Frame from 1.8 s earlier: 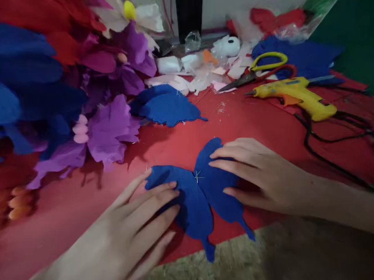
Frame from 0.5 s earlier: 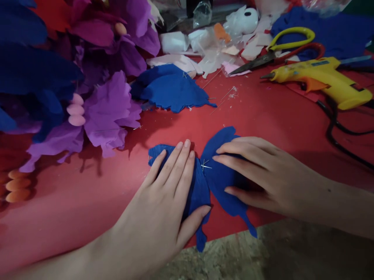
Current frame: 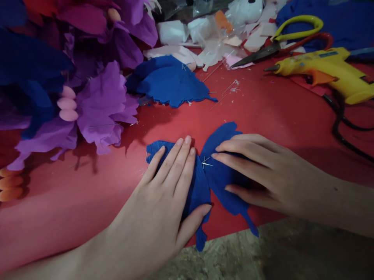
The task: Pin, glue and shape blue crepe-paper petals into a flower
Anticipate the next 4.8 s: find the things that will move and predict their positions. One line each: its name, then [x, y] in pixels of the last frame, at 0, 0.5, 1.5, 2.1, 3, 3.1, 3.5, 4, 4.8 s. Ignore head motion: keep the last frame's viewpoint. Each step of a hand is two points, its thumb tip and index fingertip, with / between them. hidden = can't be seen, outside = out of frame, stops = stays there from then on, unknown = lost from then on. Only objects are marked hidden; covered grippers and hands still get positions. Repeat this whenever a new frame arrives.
blue crepe-paper butterfly: [206, 173] [205, 172] [206, 172] [206, 173] [205, 177] [205, 176] [205, 175] [205, 174] [210, 164]
left hand: [207, 202]/[198, 155] [207, 210]/[199, 155] [191, 240]/[207, 180] [194, 236]/[207, 180] [197, 242]/[207, 180] [196, 243]/[207, 182] [196, 240]/[208, 182] [195, 238]/[209, 181] [160, 208]/[196, 175]
right hand: [229, 183]/[214, 160] [228, 183]/[214, 160] [230, 196]/[215, 182] [229, 195]/[216, 177] [226, 199]/[211, 171] [227, 199]/[212, 168] [231, 185]/[212, 170] [229, 182]/[208, 172] [251, 170]/[225, 159]

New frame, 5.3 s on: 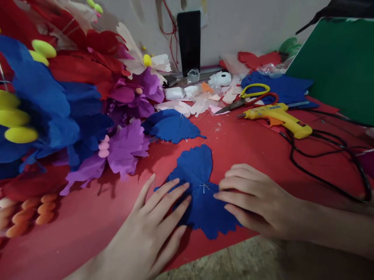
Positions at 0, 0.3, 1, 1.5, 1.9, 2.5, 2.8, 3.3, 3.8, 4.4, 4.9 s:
yellow hot glue gun: [278, 116] [278, 116] [278, 116] [278, 116] [278, 116] [278, 116] [278, 116] [277, 116] [279, 114] [281, 107] [263, 116]
left hand: [175, 221]/[191, 203] [173, 217]/[191, 201] [174, 220]/[188, 194] [187, 217]/[196, 178] [198, 227]/[196, 178] [206, 235]/[200, 178] [194, 221]/[196, 172] [212, 236]/[215, 190] [210, 232]/[216, 189] [209, 237]/[216, 191] [210, 231]/[221, 194]
right hand: [227, 205]/[214, 200] [224, 201]/[207, 195] [219, 218]/[200, 201] [216, 219]/[199, 202] [218, 220]/[199, 201] [218, 217]/[199, 201] [227, 201]/[211, 194] [274, 127]/[267, 121] [288, 125]/[290, 117] [287, 123]/[289, 113] [261, 140]/[262, 123]

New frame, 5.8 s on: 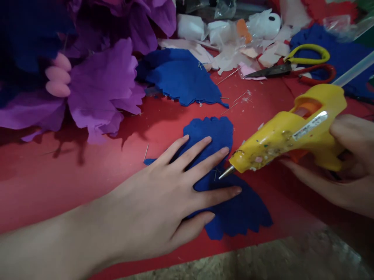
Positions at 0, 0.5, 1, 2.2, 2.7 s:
yellow hot glue gun: [297, 132] [296, 134] [298, 128] hidden [301, 125]
right hand: [285, 160]/[316, 152] [287, 158]/[340, 165] [282, 154]/[325, 157] unknown

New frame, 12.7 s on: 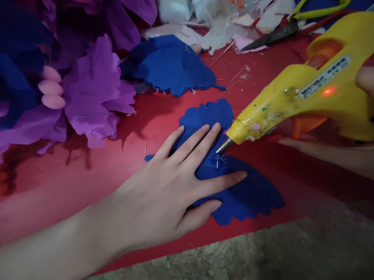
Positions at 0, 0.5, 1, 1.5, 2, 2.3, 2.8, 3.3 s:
yellow hot glue gun: hidden [303, 93] [341, 75] [366, 52] [347, 79] outside outside hidden
folded blue crepe-paper cutout: [171, 67] [171, 67] [171, 67] [171, 67] [171, 67] [184, 57] [183, 66] hidden
left hand: [218, 199]/[246, 173] [219, 201]/[246, 174] [215, 199]/[247, 176] [203, 202]/[239, 174] [183, 109]/[183, 131] [178, 59]/[180, 51] [169, 46]/[170, 41] unknown

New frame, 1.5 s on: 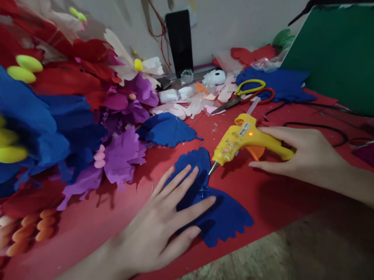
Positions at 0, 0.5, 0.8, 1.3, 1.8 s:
yellow hot glue gun: [244, 138] [245, 146] [255, 132] [281, 97] [326, 102]
folded blue crepe-paper cutout: [168, 130] [168, 130] [175, 130] [175, 132] [191, 123]
left hand: [191, 223]/[212, 201] [173, 168]/[175, 176] [171, 134]/[173, 126] [167, 125]/[167, 121] [181, 124]/[184, 111]
right hand: [251, 162]/[256, 134] [253, 165]/[252, 136] [258, 157]/[255, 127] [270, 112]/[282, 112] [286, 117]/[242, 128]

